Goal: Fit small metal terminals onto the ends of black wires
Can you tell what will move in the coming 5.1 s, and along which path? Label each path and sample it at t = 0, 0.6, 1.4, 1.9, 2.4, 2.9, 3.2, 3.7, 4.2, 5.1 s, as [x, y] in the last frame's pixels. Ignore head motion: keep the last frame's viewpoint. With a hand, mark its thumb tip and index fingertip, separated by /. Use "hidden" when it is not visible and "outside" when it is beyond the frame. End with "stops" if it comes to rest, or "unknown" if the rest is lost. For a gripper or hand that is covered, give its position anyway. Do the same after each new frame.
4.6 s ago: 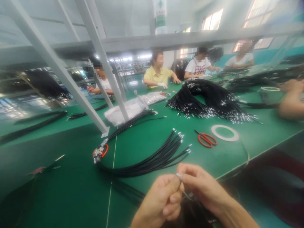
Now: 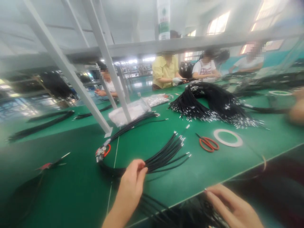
black wire with metal tip: [148, 163] [177, 184] [180, 177] [179, 175] [180, 175] [174, 178] [185, 177] [184, 176] [189, 181] [189, 176]
thin white tape strip: hidden [183, 182] [175, 195] [174, 196] [175, 193] [183, 183] [194, 179] [197, 178] [192, 174] [197, 179]
left hand: [144, 167]/[146, 167] [174, 186]/[178, 194] [176, 162]/[188, 168] [176, 163]/[189, 170] [179, 163]/[189, 170] [178, 161]/[186, 169] [196, 179]/[193, 178] [193, 175]/[190, 177] [192, 173]/[192, 179] [191, 174]/[198, 189]

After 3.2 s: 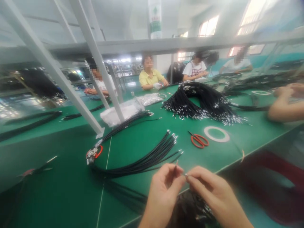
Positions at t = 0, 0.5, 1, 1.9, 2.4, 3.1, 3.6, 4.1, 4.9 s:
black wire with metal tip: [177, 174] [176, 173] [181, 178] [181, 173] [184, 175] [185, 176] [187, 177] [188, 178] [184, 177]
left hand: [187, 175]/[184, 175] [184, 171]/[181, 173] [184, 169]/[184, 175] [183, 171]/[190, 185] [183, 173]/[191, 182] [183, 176]/[193, 182] [184, 178]/[193, 187] [184, 183]/[183, 169] [178, 175]/[182, 171]
right hand: [187, 178]/[187, 187] [188, 177]/[186, 183] [184, 172]/[183, 178] [189, 178]/[187, 180] [188, 178]/[187, 181] [188, 178]/[186, 180] [188, 178]/[189, 181] [186, 173]/[188, 182] [183, 173]/[181, 177]

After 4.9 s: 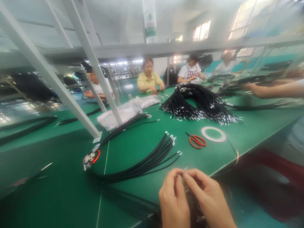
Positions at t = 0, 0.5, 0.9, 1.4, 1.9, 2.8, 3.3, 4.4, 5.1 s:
black wire with metal tip: [183, 179] [181, 178] [184, 179] [184, 179] [180, 178] [178, 177] [176, 177] [186, 180] [194, 193]
thin white tape strip: hidden hidden hidden hidden [183, 172] [178, 169] [177, 171] [188, 168] [199, 174]
left hand: [177, 177]/[181, 173] [179, 174]/[181, 172] [178, 176]/[183, 176] [179, 176]/[183, 176] [177, 177]/[181, 180] [177, 171]/[180, 183] [177, 171]/[179, 187] [185, 179]/[188, 187] [194, 198]/[195, 189]
right hand: [181, 175]/[180, 179] [180, 175]/[177, 177] [182, 176]/[178, 180] [183, 175]/[179, 178] [183, 175]/[181, 180] [179, 171]/[177, 179] [178, 172]/[178, 181] [189, 169]/[188, 173] [200, 177]/[198, 179]

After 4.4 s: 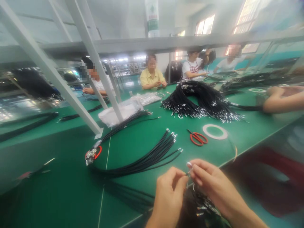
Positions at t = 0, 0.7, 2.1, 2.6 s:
black wire with metal tip: [187, 175] [194, 188] hidden hidden
thin white tape strip: [189, 165] [200, 170] [202, 175] [195, 174]
left hand: [186, 175]/[189, 183] [193, 194]/[194, 184] [176, 171]/[180, 170] [161, 161]/[166, 165]
right hand: [190, 165]/[188, 169] [201, 174]/[199, 175] [202, 178]/[201, 183] [195, 175]/[194, 180]

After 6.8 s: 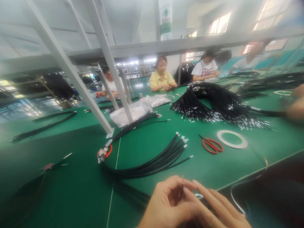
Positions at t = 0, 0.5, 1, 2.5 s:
left hand: [204, 209]/[199, 191] [201, 202]/[200, 191] [197, 197]/[194, 183] [199, 202]/[195, 205]

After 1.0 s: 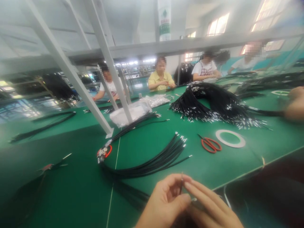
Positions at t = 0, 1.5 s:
left hand: [195, 195]/[193, 182] [197, 199]/[194, 203]

